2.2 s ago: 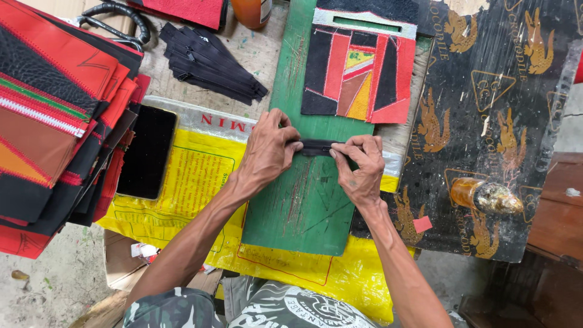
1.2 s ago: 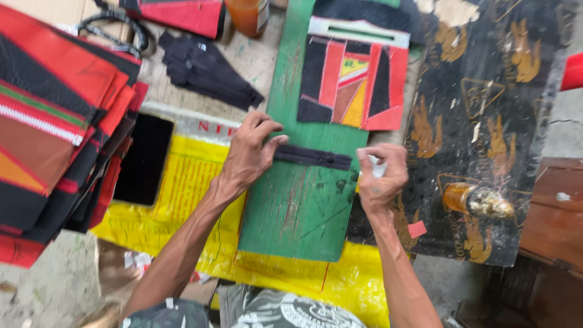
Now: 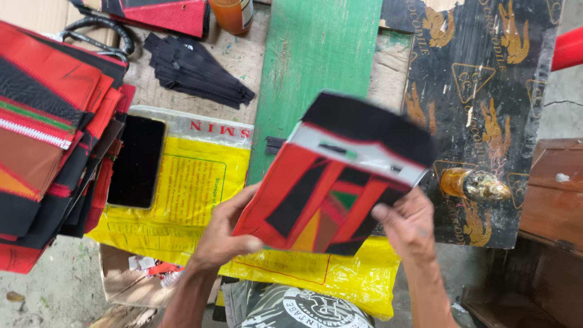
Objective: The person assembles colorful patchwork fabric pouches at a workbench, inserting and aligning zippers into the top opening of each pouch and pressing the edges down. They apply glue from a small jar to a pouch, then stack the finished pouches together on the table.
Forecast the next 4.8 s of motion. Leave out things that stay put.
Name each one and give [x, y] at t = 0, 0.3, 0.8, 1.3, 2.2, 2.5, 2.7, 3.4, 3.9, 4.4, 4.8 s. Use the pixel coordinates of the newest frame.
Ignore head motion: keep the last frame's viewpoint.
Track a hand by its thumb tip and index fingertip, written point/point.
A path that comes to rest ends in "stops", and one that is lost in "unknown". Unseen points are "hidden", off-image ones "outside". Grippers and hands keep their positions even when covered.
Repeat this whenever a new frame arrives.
red and black patchwork panel with white band: [332, 180] [299, 218] [294, 211] [300, 208] [303, 165] stops
left hand: [271, 245]/[279, 191] [262, 218]/[259, 213] [260, 200]/[257, 200] [272, 207]/[262, 203] [279, 154]/[277, 145] [280, 153]/[278, 145] [281, 154]/[278, 145] [281, 153]/[278, 145] [280, 148]/[279, 146] [279, 147]/[278, 147] [272, 145]/[281, 150]
right hand: [373, 208]/[384, 170] [339, 223]/[344, 203] [345, 197]/[350, 185] [349, 197]/[351, 186] [346, 147]/[354, 138] [346, 148]/[354, 139] [346, 147]/[354, 138] [346, 147]/[354, 139] [337, 147]/[341, 141] [331, 150]/[335, 142] [333, 150]/[332, 141]

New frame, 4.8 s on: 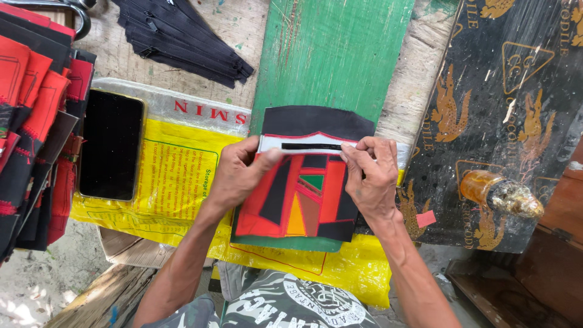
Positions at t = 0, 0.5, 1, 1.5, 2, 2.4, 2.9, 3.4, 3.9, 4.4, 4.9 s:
black zipper: [311, 146] [311, 146] [311, 146] [311, 146] [311, 146] [311, 146] [311, 146] [311, 146] [311, 146] [301, 144] [292, 143]
red and black patchwork panel with white band: [307, 175] [303, 174] [301, 174] [301, 175] [300, 174] [299, 175] [298, 174] [297, 174] [296, 175] [300, 189] [319, 186]
left hand: [272, 147]/[283, 151] [251, 141]/[256, 133] [253, 135]/[257, 127] [250, 135]/[254, 124] [258, 134]/[251, 122] [252, 134]/[250, 120] [251, 134]/[249, 119] [248, 134]/[248, 119] [248, 135]/[247, 119] [290, 161]/[292, 145] [276, 141]/[274, 124]
right hand: [345, 153]/[346, 145] [332, 154]/[334, 142] [328, 156]/[331, 139] [318, 153]/[322, 141] [317, 154]/[309, 140] [303, 151]/[307, 140] [304, 152]/[291, 137] [285, 152]/[284, 134] [297, 146]/[298, 129] [295, 155]/[323, 109] [337, 159]/[359, 115]

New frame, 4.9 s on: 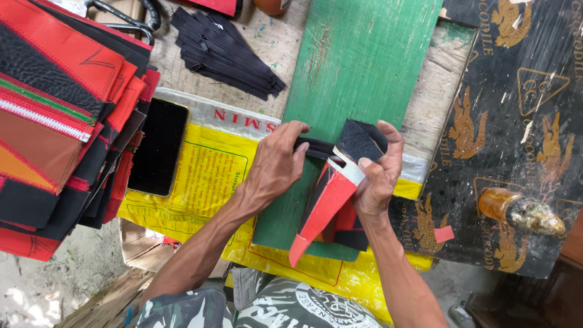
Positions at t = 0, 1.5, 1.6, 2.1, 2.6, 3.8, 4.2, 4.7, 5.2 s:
black zipper: [319, 149] [315, 146] [315, 146] [310, 145] [308, 144] [328, 148] [334, 151] [342, 155] [373, 161]
red and black patchwork panel with white band: [343, 187] [323, 177] [324, 176] [323, 174] [321, 174] [319, 175] [318, 178] [328, 182] [338, 186]
left hand: [305, 145]/[305, 129] [280, 137]/[283, 117] [281, 137]/[283, 117] [280, 136]/[281, 116] [280, 136]/[281, 117] [278, 135]/[278, 115] [288, 144]/[291, 132] [314, 150]/[324, 143] [358, 159]/[372, 142]
right hand: [361, 162]/[382, 124] [335, 160]/[327, 145] [335, 160]/[327, 144] [321, 156]/[319, 142] [321, 154]/[316, 142] [299, 150]/[299, 139] [305, 153]/[305, 140] [356, 157]/[355, 148] [395, 161]/[408, 140]

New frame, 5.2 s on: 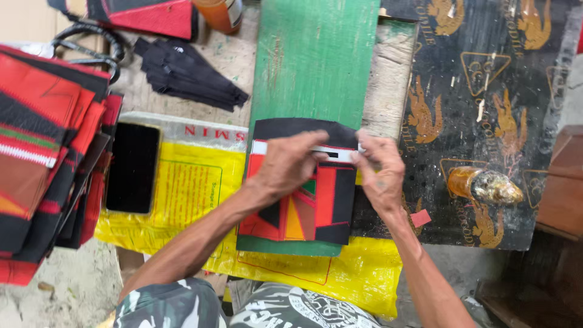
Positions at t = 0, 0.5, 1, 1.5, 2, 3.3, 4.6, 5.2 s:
black zipper: [330, 155] [306, 163] [295, 148] [301, 142] [299, 146] [312, 147] [296, 147] outside
red and black patchwork panel with white band: [302, 182] [301, 189] [304, 111] [307, 108] [308, 107] [307, 107] [305, 108] outside
left hand: [316, 154]/[324, 136] [250, 149]/[247, 131] [240, 178]/[243, 162] [297, 159]/[313, 137] [253, 141]/[252, 130] [299, 147]/[290, 117] [253, 133]/[243, 109] outside
right hand: [352, 153]/[359, 131] [361, 162]/[372, 141] [347, 189]/[344, 180] [322, 151]/[317, 145] [329, 152]/[329, 141] [330, 154]/[352, 136] [330, 149]/[350, 140] [397, 217]/[399, 214]

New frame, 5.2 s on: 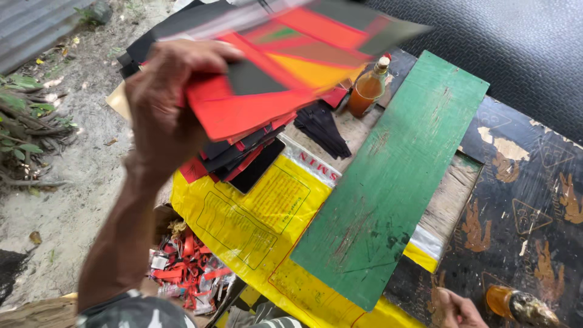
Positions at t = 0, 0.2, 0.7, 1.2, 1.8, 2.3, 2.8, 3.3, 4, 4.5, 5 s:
black zipper: [247, 95] [189, 45] hidden hidden hidden hidden [188, 44] [188, 44] [188, 44] [188, 44] hidden
red and black patchwork panel with white band: [287, 62] [214, 77] hidden hidden hidden hidden [217, 78] stops
small glass glue jar: [503, 301] [503, 301] [503, 301] [487, 312] [434, 293] [462, 310] [488, 312] stops
glue-crusted jar lid: [535, 311] [535, 311] [535, 311] [529, 323] outside [509, 326] hidden hidden hidden hidden hidden
stack of patchwork panels with tan bands: [335, 95] [335, 95] [335, 95] [335, 95] [335, 95] [335, 95] [335, 95] [338, 42] [331, 44] outside [438, 121]
left hand: [223, 91]/[207, 85] [196, 109]/[209, 101] [485, 290]/[501, 257] [547, 319]/[557, 298] [496, 318]/[520, 307] [528, 322]/[550, 284] [346, 65]/[343, 72] [351, 70]/[326, 69] [340, 76]/[324, 81] [337, 49]/[329, 40] [365, 103]/[375, 89]
right hand: [443, 284]/[444, 284] [463, 316]/outside [540, 290]/outside [571, 287]/[582, 297] outside [540, 326]/outside [555, 225]/outside [373, 21]/[375, 26] [353, 26]/[357, 28] outside [497, 181]/[535, 164]

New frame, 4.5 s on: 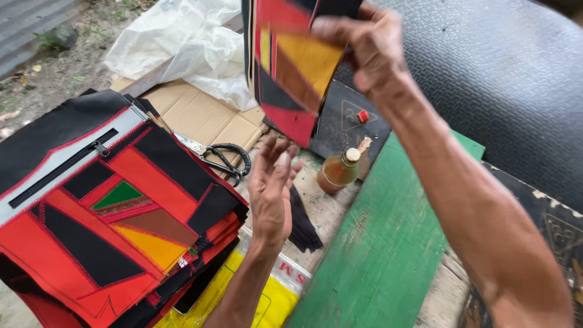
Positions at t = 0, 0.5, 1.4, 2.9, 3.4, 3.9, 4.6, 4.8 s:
stack of patchwork panels with tan bands: [291, 59] [427, 279] [307, 295] stops
left hand: [283, 161]/[276, 140] outside/[325, 279] [291, 324]/[263, 270] outside outside outside outside outside
right hand: [321, 35]/[329, 13] outside outside outside outside outside outside outside

